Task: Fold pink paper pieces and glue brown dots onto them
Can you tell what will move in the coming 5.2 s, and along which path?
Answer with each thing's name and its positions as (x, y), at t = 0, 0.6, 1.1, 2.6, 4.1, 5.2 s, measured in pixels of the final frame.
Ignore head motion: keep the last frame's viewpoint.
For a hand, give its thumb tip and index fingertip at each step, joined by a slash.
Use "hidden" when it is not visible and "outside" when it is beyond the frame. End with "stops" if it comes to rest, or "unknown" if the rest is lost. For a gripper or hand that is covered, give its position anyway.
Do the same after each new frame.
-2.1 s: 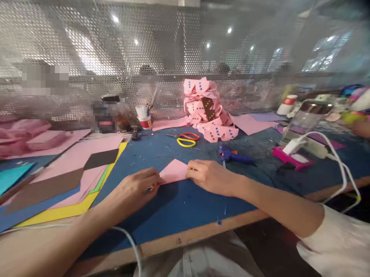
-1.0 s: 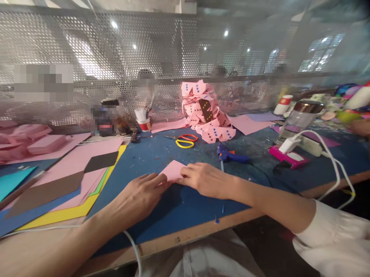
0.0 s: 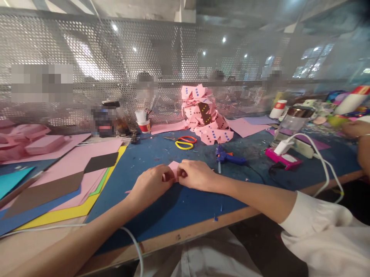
right hand: (180, 177)/(180, 178) (191, 175)/(190, 176) (199, 173)/(198, 174) (212, 169)/(212, 172) (181, 178)/(181, 177) (196, 173)/(195, 173)

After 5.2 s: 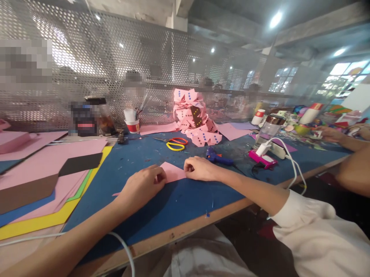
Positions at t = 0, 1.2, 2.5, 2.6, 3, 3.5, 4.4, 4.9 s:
left hand: (162, 179)/(164, 181) (162, 179)/(164, 181) (163, 179)/(163, 180) (163, 179)/(163, 180) (165, 178)/(163, 181) (169, 179)/(168, 180) (160, 181)/(159, 183) (170, 178)/(168, 180)
right hand: (188, 174)/(187, 174) (186, 174)/(185, 174) (193, 166)/(192, 168) (186, 171)/(185, 173) (184, 175)/(184, 176) stops

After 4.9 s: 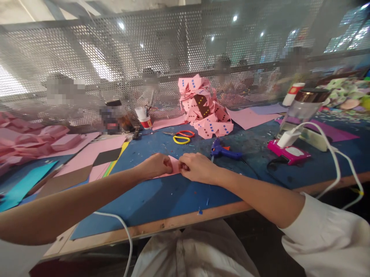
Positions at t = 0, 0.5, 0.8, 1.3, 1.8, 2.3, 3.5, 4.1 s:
folded pink paper: (175, 166) (170, 167) (168, 167) stops
left hand: (170, 171)/(169, 173) (161, 173)/(160, 175) (154, 174)/(153, 176) (149, 176)/(148, 177) (144, 177)/(142, 179) (137, 179)/(135, 181) (155, 177)/(155, 179) (145, 179)/(144, 181)

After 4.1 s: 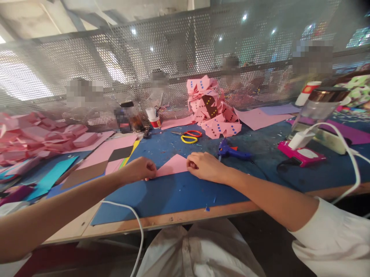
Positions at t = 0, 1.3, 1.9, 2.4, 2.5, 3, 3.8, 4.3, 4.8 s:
left hand: (155, 175)/(154, 177) (145, 176)/(144, 178) (154, 174)/(154, 176) (149, 176)/(149, 177) (146, 177)/(146, 178) (143, 172)/(146, 174) (162, 172)/(161, 174) (176, 170)/(175, 171) (157, 173)/(155, 175)

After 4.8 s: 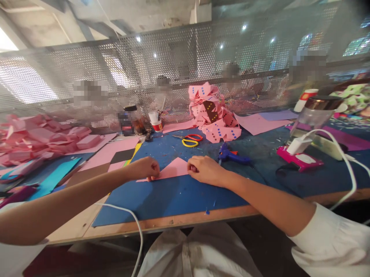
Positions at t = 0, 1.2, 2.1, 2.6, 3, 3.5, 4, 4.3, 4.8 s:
folded pink paper: (176, 168) (178, 168) (176, 169) (173, 155) (176, 145) (180, 152) (178, 165) (175, 170) (176, 173)
left hand: (158, 176)/(156, 178) (169, 176)/(168, 177) (152, 176)/(148, 179) (175, 172)/(177, 170) (175, 149)/(179, 153) (174, 152)/(175, 158) (175, 160)/(178, 162) (175, 165)/(178, 165) (175, 167)/(179, 169)
right hand: (192, 171)/(191, 171) (192, 171)/(191, 172) (188, 173)/(190, 172) (185, 164)/(187, 165) (189, 153)/(189, 155) (194, 146)/(192, 140) (190, 166)/(184, 163) (182, 185)/(184, 177) (180, 177)/(183, 177)

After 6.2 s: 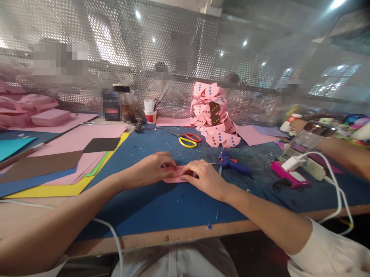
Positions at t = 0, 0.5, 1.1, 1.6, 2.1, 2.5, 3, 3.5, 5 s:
left hand: (177, 172)/(177, 171) (178, 186)/(176, 170) (178, 178)/(176, 170) (177, 181)/(176, 170) (177, 176)/(177, 173) (173, 179)/(180, 173) (168, 185)/(180, 177) stops

